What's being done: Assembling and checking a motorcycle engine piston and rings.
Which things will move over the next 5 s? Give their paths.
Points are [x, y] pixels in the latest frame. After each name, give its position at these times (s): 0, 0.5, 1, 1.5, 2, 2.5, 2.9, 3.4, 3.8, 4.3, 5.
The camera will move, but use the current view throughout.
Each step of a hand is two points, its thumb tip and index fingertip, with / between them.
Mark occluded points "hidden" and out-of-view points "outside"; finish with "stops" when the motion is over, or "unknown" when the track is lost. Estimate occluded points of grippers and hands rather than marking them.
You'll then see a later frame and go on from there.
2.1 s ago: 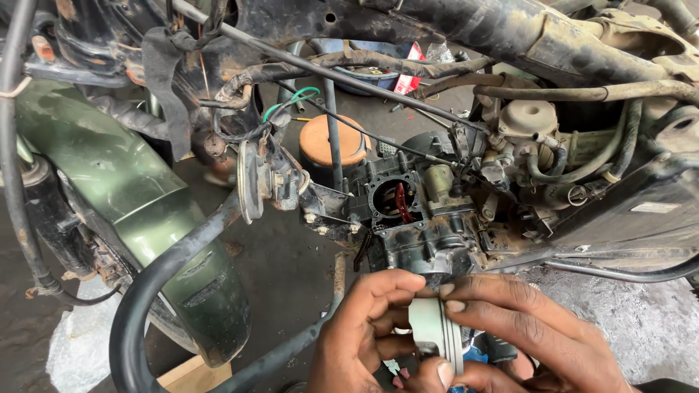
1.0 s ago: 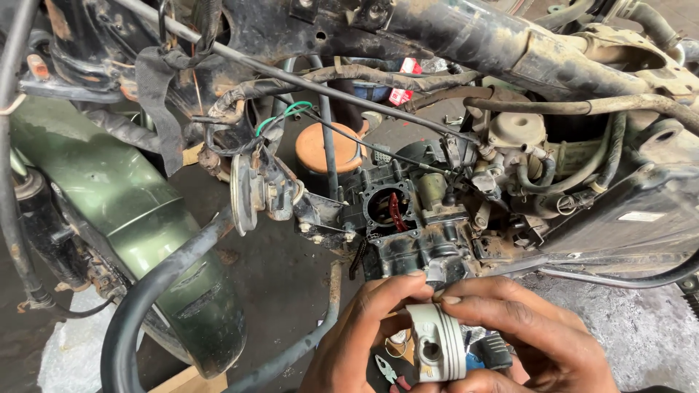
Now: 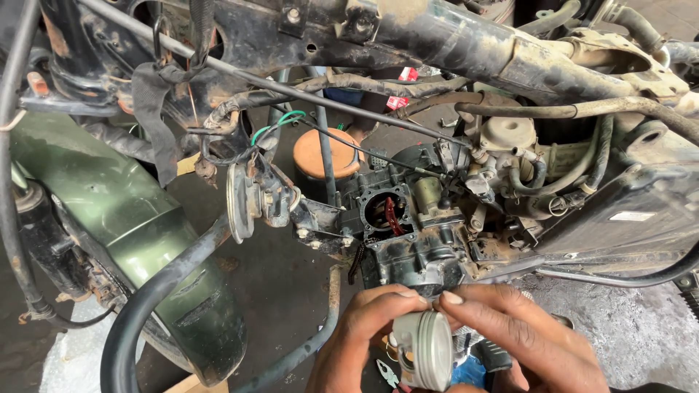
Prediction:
silver engine piston with rings: [423, 349] [426, 354] [423, 348] [428, 350] [423, 342] [425, 330] [431, 346] [440, 364] [449, 373] [451, 369] [463, 362]
left hand: [417, 362]/[406, 299] [404, 365]/[380, 271] [427, 368]/[391, 276] [429, 375]/[397, 280] [399, 339]/[404, 286] [396, 326]/[400, 284] [412, 358]/[395, 280] [406, 369]/[398, 290] [414, 378]/[409, 318] [411, 369]/[406, 307] [422, 374]/[432, 330]
right hand: [472, 368]/[456, 303] [490, 365]/[459, 301] [446, 379]/[453, 290] [451, 374]/[449, 295] [446, 385]/[430, 310] [452, 366]/[434, 297] [438, 388]/[441, 285] [492, 380]/[485, 312] [507, 387]/[498, 339] [506, 355]/[482, 333] [513, 364]/[511, 309]

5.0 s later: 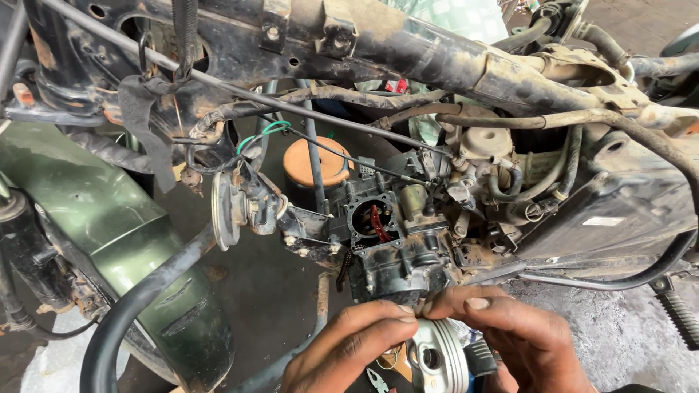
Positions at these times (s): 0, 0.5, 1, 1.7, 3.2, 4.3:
silver engine piston with rings: [439, 356] [436, 360] [430, 361] [430, 363] [424, 348] [419, 339]
left hand: [400, 370]/[409, 326] [400, 365]/[405, 323] [397, 368]/[398, 316] [407, 375]/[403, 320] [410, 366]/[396, 293] [398, 352]/[395, 295]
right hand: [486, 357]/[485, 304] [489, 365]/[461, 334] [483, 370]/[438, 335] [477, 374]/[437, 339] [416, 382]/[421, 312] [428, 381]/[418, 300]

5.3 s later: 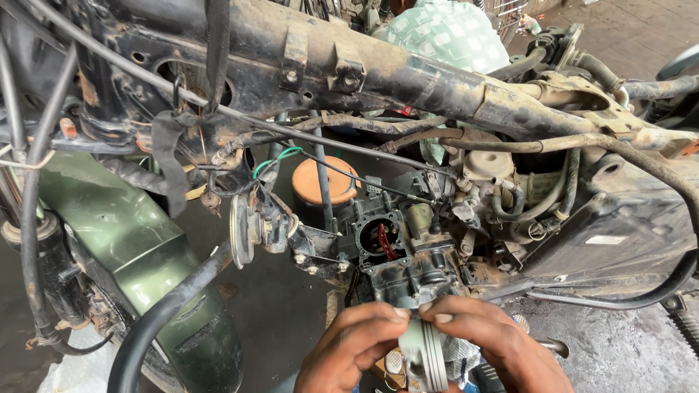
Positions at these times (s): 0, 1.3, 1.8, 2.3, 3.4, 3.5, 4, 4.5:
silver engine piston with rings: [423, 351] [433, 358] [418, 363] [423, 363] [411, 341] [415, 345] [417, 341] [424, 356]
left hand: [387, 372]/[396, 328] [394, 366]/[400, 311] [386, 367]/[396, 328] [396, 363]/[409, 320] [369, 327]/[410, 321] [371, 331]/[414, 329] [383, 323]/[404, 332] [385, 324]/[418, 343]
right hand: [440, 382]/[439, 326] [480, 375]/[444, 332] [458, 379]/[450, 332] [472, 386]/[440, 320] [439, 363]/[419, 302] [446, 369]/[419, 308] [441, 378]/[419, 306] outside/[415, 329]

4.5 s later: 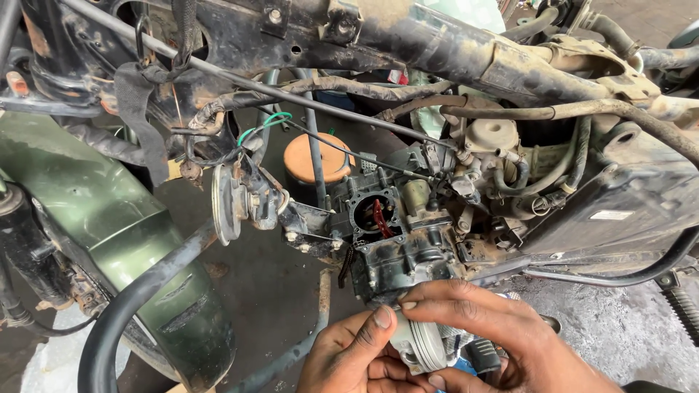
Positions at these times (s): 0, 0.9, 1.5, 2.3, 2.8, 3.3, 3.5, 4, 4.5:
silver engine piston with rings: [418, 340] [419, 338] [418, 330] [425, 330] [432, 335] [413, 336] [415, 336] [417, 332] [426, 333]
left hand: [378, 306]/[411, 325] [393, 323]/[397, 300] [402, 336]/[378, 281] [420, 360]/[401, 298] [431, 380]/[423, 326] [388, 316]/[403, 310] [392, 324]/[403, 314] [401, 331]/[401, 302] [420, 356]/[411, 307]
right hand: [435, 380]/[409, 313] [444, 376]/[413, 318] [437, 378]/[411, 305] [438, 370]/[421, 306] [446, 367]/[422, 298] [428, 379]/[414, 312] [427, 378]/[417, 311] [434, 376]/[415, 307] [440, 365]/[426, 298]

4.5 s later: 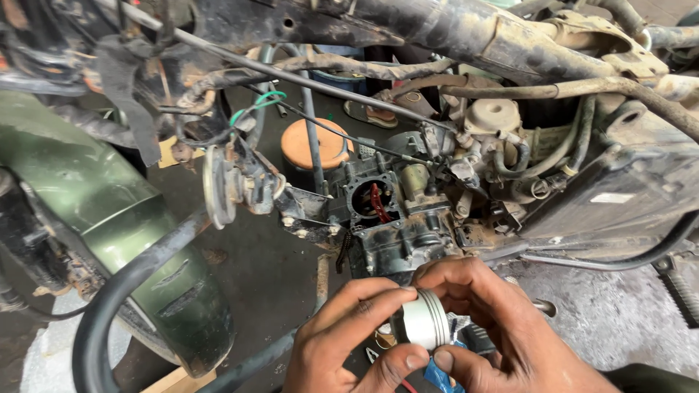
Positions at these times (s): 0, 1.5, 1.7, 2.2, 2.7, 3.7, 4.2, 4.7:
silver engine piston with rings: [422, 321] [413, 310] [413, 311] [407, 320] [395, 308] [407, 311] stops
left hand: [414, 344]/[406, 295] [396, 308]/[396, 284] [402, 308]/[405, 292] [399, 306]/[400, 293] [366, 279]/[383, 289] [386, 312]/[386, 275] [391, 315]/[390, 277] [376, 326]/[389, 280]
right hand: [435, 354]/[422, 285] [427, 348]/[413, 284] [428, 334]/[416, 269] [427, 311]/[404, 262] [408, 345]/[398, 270] [428, 336]/[411, 282] [434, 335]/[422, 280] [452, 305]/[429, 260]

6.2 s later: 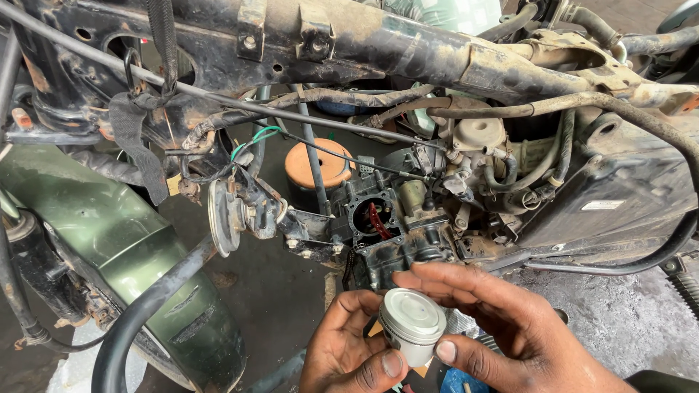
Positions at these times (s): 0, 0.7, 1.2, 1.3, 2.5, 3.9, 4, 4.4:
silver engine piston with rings: [412, 325] [377, 311] [368, 320] [369, 321] [366, 318] [391, 312] [392, 316] [401, 340]
left hand: [386, 345]/[381, 303] [382, 339]/[347, 274] [387, 340]/[326, 253] [389, 342]/[322, 252] [385, 336]/[292, 253] [389, 339]/[349, 263] [391, 337]/[347, 262] [400, 362]/[340, 255]
right hand: [445, 346]/[420, 273] [435, 338]/[427, 322] [417, 354]/[407, 334] [416, 356]/[408, 333] [408, 359]/[400, 340] [389, 354]/[398, 286] [392, 353]/[406, 291] [414, 376]/[427, 309]

